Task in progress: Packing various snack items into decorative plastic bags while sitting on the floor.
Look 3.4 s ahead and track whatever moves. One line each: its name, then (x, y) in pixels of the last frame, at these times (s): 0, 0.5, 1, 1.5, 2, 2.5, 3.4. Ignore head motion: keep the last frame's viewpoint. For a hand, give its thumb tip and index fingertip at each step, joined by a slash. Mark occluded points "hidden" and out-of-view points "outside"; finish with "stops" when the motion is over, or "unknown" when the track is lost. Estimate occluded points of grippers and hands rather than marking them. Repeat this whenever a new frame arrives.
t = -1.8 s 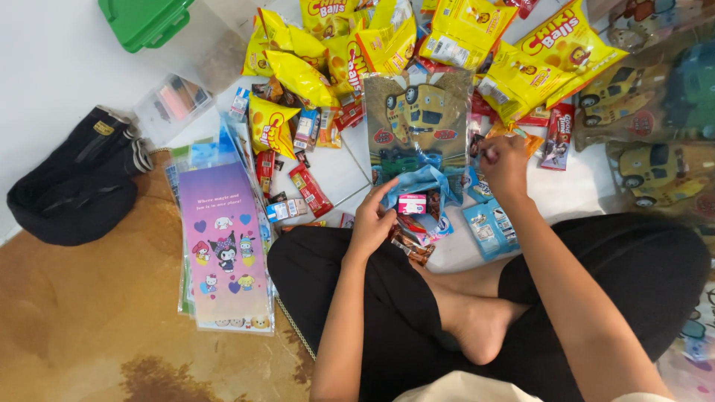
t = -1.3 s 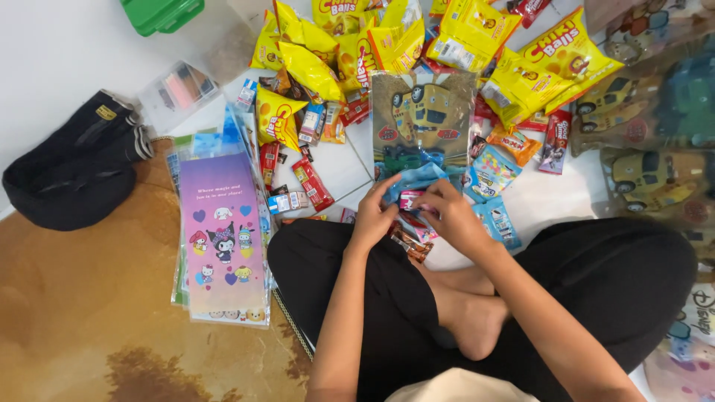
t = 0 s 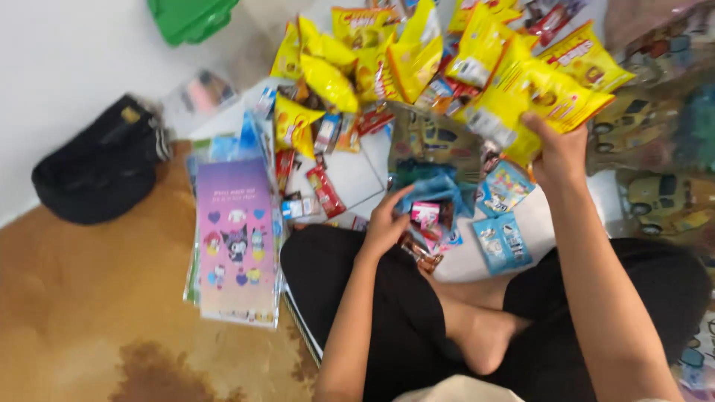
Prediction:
car-print plastic bag: (433, 159) (416, 163) (429, 144) (423, 145) (424, 142) (424, 146) (406, 152)
yellow Chiki Balls bag: (531, 104) (476, 149) (422, 212) (413, 209) (407, 209) (417, 210) (414, 204)
left hand: (406, 220)/(414, 187) (404, 215)/(410, 187) (402, 223)/(409, 186) (393, 216)/(401, 189) (391, 213)/(389, 203) (389, 211)/(388, 203) (380, 212)/(375, 194)
right hand: (514, 112)/(546, 92) (476, 165)/(510, 139) (447, 223)/(436, 191) (439, 216)/(421, 192) (436, 210)/(419, 202) (404, 242)/(397, 185) (470, 199)/(461, 202)

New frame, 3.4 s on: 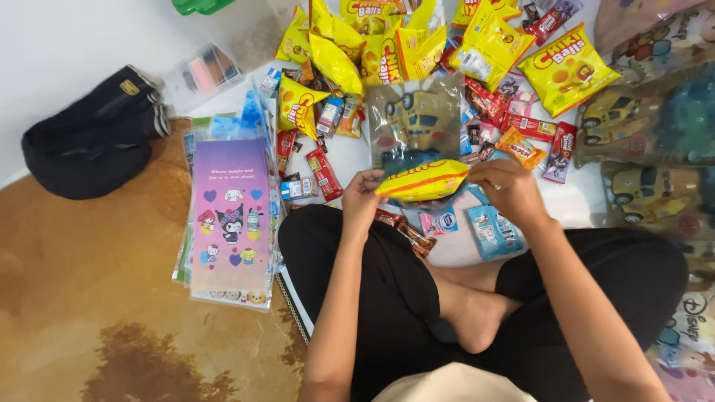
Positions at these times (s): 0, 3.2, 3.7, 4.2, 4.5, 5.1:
pink Kuromi plastic bag: (231, 218) (231, 218) (228, 216) (223, 162) (416, 132) (476, 169)
left hand: (388, 191)/(383, 174) (290, 171)/(269, 163) (264, 179)/(258, 177) (270, 146)/(273, 139) (432, 201)/(440, 217) (422, 218)/(430, 198)
right hand: (476, 179)/(468, 180) (556, 244)/(561, 224) unknown

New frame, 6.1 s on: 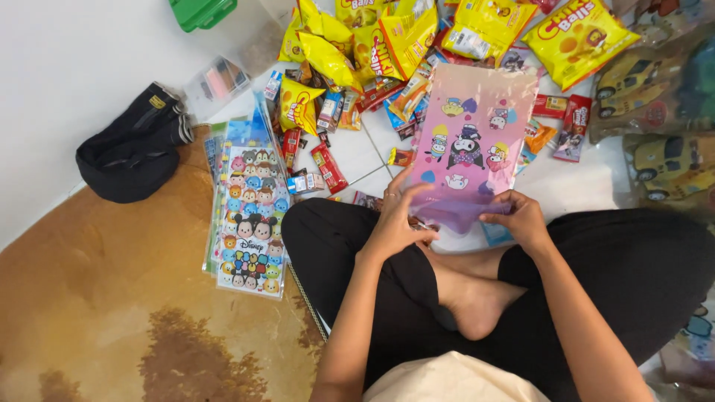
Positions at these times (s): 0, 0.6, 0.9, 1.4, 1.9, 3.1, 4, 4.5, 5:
pink Kuromi plastic bag: (470, 145) (455, 145) (420, 145) (418, 126) (410, 132) (400, 132) stops
small blue snack box: hidden hidden hidden (482, 161) (505, 150) (407, 182) stops
left hand: (443, 240)/(432, 184) (427, 214)/(435, 210) (404, 228)/(417, 210) (386, 200)/(397, 174) (382, 203)/(392, 174) (389, 195)/(393, 164) stops
right hand: (481, 220)/(494, 205) (487, 212)/(492, 200) (473, 208)/(460, 203) (475, 172)/(484, 145) (518, 153)/(524, 139) (449, 184)/(427, 177) (458, 195)/(467, 180) (466, 184)/(466, 175) (386, 187)/(386, 180)

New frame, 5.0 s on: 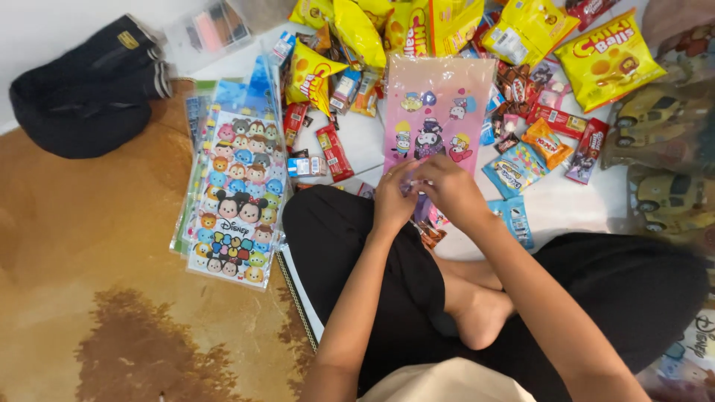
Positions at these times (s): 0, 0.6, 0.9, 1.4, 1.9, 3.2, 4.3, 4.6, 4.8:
light blue snack packet: (513, 221) (513, 221) (513, 221) (513, 221) (513, 221) (436, 187) (438, 204) (450, 190) (455, 189)
small pink marshmallow packet: (506, 136) (506, 136) (505, 140) (499, 145) (469, 176) hidden hidden hidden hidden
right hand: (414, 186)/(415, 179) (459, 170)/(439, 175) (501, 153)/(503, 135) (504, 145)/(500, 139) (464, 173)/(449, 161) (453, 190)/(449, 177) (454, 193)/(448, 189) (507, 152)/(508, 129) (562, 149)/(585, 138)

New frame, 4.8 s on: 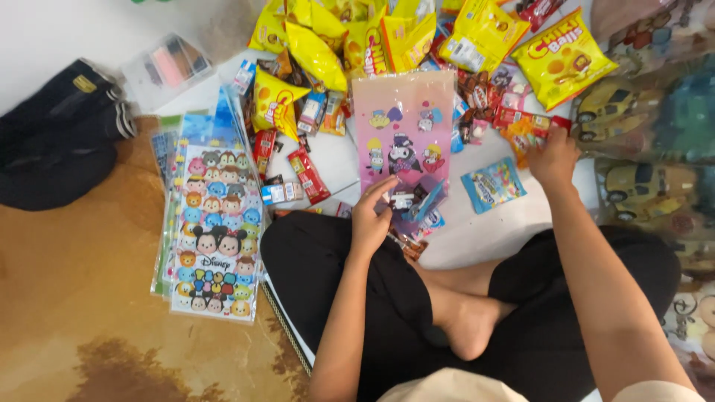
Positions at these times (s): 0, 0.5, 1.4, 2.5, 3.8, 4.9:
pink Kuromi plastic bag: (404, 145) (404, 144) (402, 149) (414, 146) (393, 143) (397, 132)
small blue snack box: (402, 201) (402, 198) (399, 203) (410, 201) (390, 199) (392, 190)
orange snack packet: (523, 138) (524, 124) (422, 202) hidden hidden (412, 167)
red and purple cookie packet: (561, 126) (561, 126) (561, 126) (545, 155) (419, 206) (404, 187)
right hand: (530, 146)/(550, 134) (515, 133)/(527, 121) (436, 178)/(431, 182) (525, 166)/(535, 176) (441, 198)/(427, 205) (471, 149)/(467, 142)

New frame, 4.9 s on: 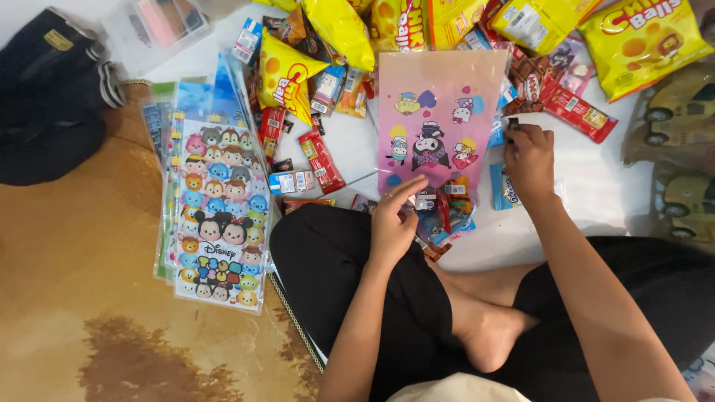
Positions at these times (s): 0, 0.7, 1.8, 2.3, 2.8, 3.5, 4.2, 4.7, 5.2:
yellow Chiki Balls bag: (542, 19) (542, 19) (542, 19) (542, 19) (546, 10) (532, 43) (450, 193) (489, 177) (473, 190)
small pink and black candy packet: (513, 127) (485, 187) (526, 167) (525, 157) (525, 157) (525, 157) (525, 157) hidden hidden
left hand: (412, 214)/(431, 179) (409, 212)/(429, 177) (411, 214)/(429, 179) (412, 212)/(431, 178) (412, 216)/(433, 183) (406, 216)/(428, 184) (411, 201)/(414, 180) (409, 200)/(415, 188) (401, 204)/(410, 184)
right hand: (512, 145)/(508, 136) (481, 201)/(480, 173) (501, 168)/(525, 155) (525, 127)/(537, 106) (537, 40)/outside (519, 62)/(541, 4) (459, 212)/(469, 177) (490, 200)/(517, 168) (480, 209)/(501, 183)

